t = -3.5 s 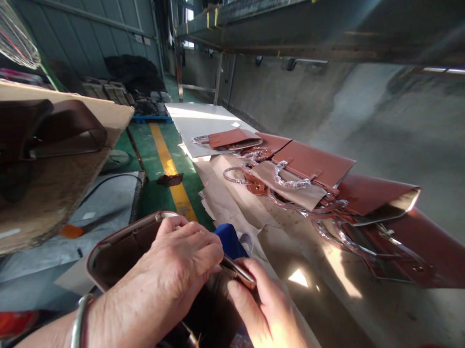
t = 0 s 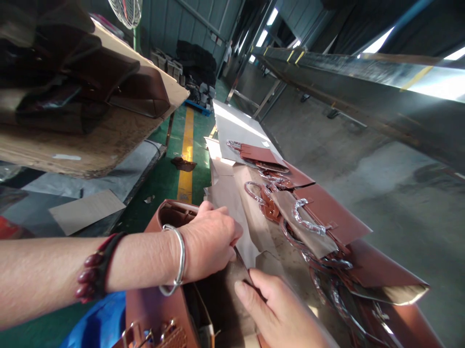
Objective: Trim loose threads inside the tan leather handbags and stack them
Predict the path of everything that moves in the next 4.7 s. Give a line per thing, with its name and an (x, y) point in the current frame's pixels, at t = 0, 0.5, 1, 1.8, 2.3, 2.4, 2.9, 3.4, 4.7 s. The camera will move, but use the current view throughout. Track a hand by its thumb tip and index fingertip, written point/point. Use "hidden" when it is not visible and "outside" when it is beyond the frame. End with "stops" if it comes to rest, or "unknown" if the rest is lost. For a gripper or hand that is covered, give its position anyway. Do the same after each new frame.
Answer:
tan leather handbag: (196, 295) (194, 293) (191, 289) (194, 295) (192, 298) (191, 299) (186, 290) (189, 287) (188, 283)
left hand: (228, 249)/(225, 252) (226, 251)/(221, 246) (214, 241)/(210, 245) (219, 233)/(213, 237) (222, 237)/(216, 241) (219, 238)/(215, 242) (194, 234)/(206, 218) (186, 235)/(197, 228) (201, 221)/(198, 225)
right hand: (237, 282)/(241, 304) (233, 261)/(243, 289) (232, 266)/(248, 293) (233, 269)/(246, 295) (225, 258)/(228, 258) (226, 247)/(225, 262) (228, 249)/(226, 271) (225, 251)/(226, 275) (226, 254)/(224, 275)

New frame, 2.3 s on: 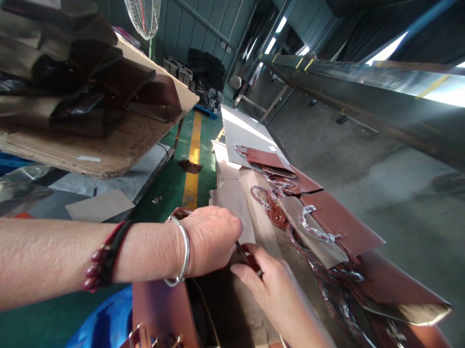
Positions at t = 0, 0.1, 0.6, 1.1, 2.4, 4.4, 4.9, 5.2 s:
tan leather handbag: (200, 300) (199, 301) (194, 292) (198, 289) (196, 285) (204, 279) (198, 337) (202, 301)
left hand: (230, 241)/(224, 244) (227, 242)/(223, 245) (204, 237)/(215, 222) (196, 237)/(205, 231) (210, 224)/(207, 227) unknown
right hand: (233, 262)/(235, 263) (233, 251)/(232, 266) (236, 253)/(233, 275) (233, 255)/(233, 279) (233, 258)/(231, 280) (249, 205)/(256, 230) unknown

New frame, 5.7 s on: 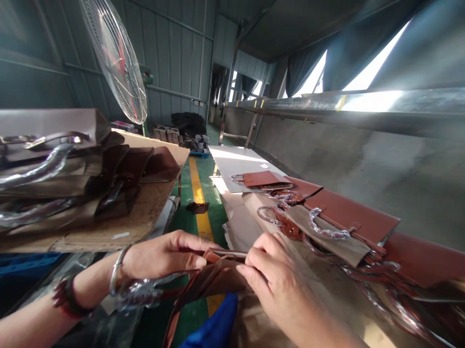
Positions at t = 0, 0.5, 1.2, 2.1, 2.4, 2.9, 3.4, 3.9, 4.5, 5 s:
tan leather handbag: (240, 304) (228, 280) (235, 335) (253, 341) outside outside outside outside outside outside
left hand: (214, 266)/(229, 264) (204, 262)/(215, 234) (233, 286)/(237, 299) (241, 295)/(236, 305) (242, 292)/(234, 310) (241, 294)/(237, 308) (237, 295)/(228, 316) (241, 298)/(230, 319) (238, 321)/(235, 314) (242, 312)/(240, 317)
right hand: (246, 262)/(248, 276) (237, 250)/(241, 262) (251, 289)/(259, 307) (250, 285)/(260, 296) (250, 289)/(259, 301) (246, 294)/(259, 305) (260, 299)/(272, 312) (264, 296)/(278, 311) (259, 296)/(273, 310) (262, 304)/(269, 316)

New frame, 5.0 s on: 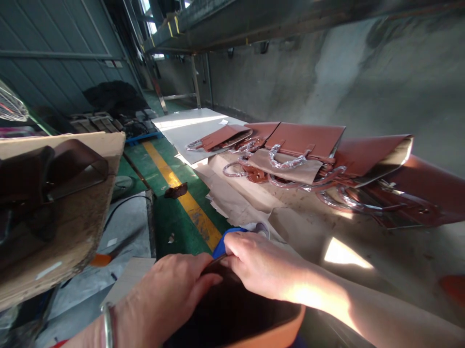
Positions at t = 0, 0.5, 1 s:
left hand: (212, 273)/(215, 275) (222, 259)/(221, 280) (223, 262)/(222, 281)
right hand: (229, 258)/(235, 265) (245, 262)/(252, 262) (246, 261)/(252, 270)

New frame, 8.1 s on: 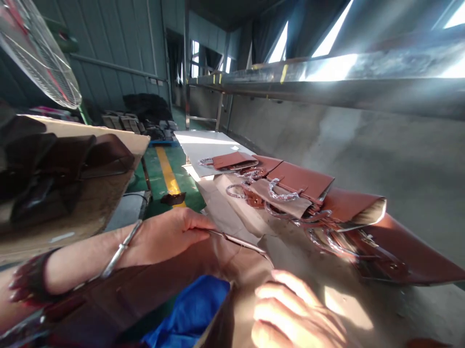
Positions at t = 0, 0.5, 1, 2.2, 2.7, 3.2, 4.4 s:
tan leather handbag: (200, 276) (207, 280) (207, 271) (197, 283) (207, 281) (212, 277) (213, 300)
left hand: (213, 236)/(225, 244) (217, 250)/(216, 263) (206, 238)/(211, 251) unknown
right hand: (266, 311)/(257, 329) (269, 264)/(261, 273) (213, 245)/(216, 229) (223, 232)/(217, 239) (216, 229)/(218, 231) (213, 228)/(211, 223) unknown

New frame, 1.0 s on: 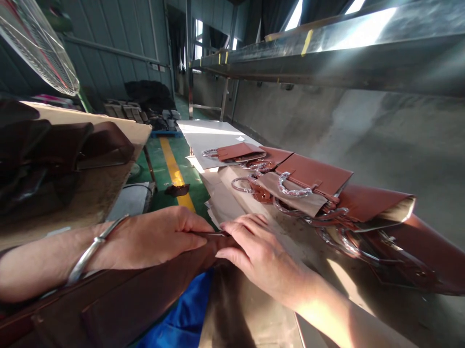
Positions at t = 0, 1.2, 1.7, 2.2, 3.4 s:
tan leather handbag: (211, 280) (200, 295) (211, 292) (217, 288) (217, 312)
right hand: (218, 249)/(221, 230) (229, 234)/(222, 242) (221, 230)/(224, 233) (218, 229)/(215, 224) unknown

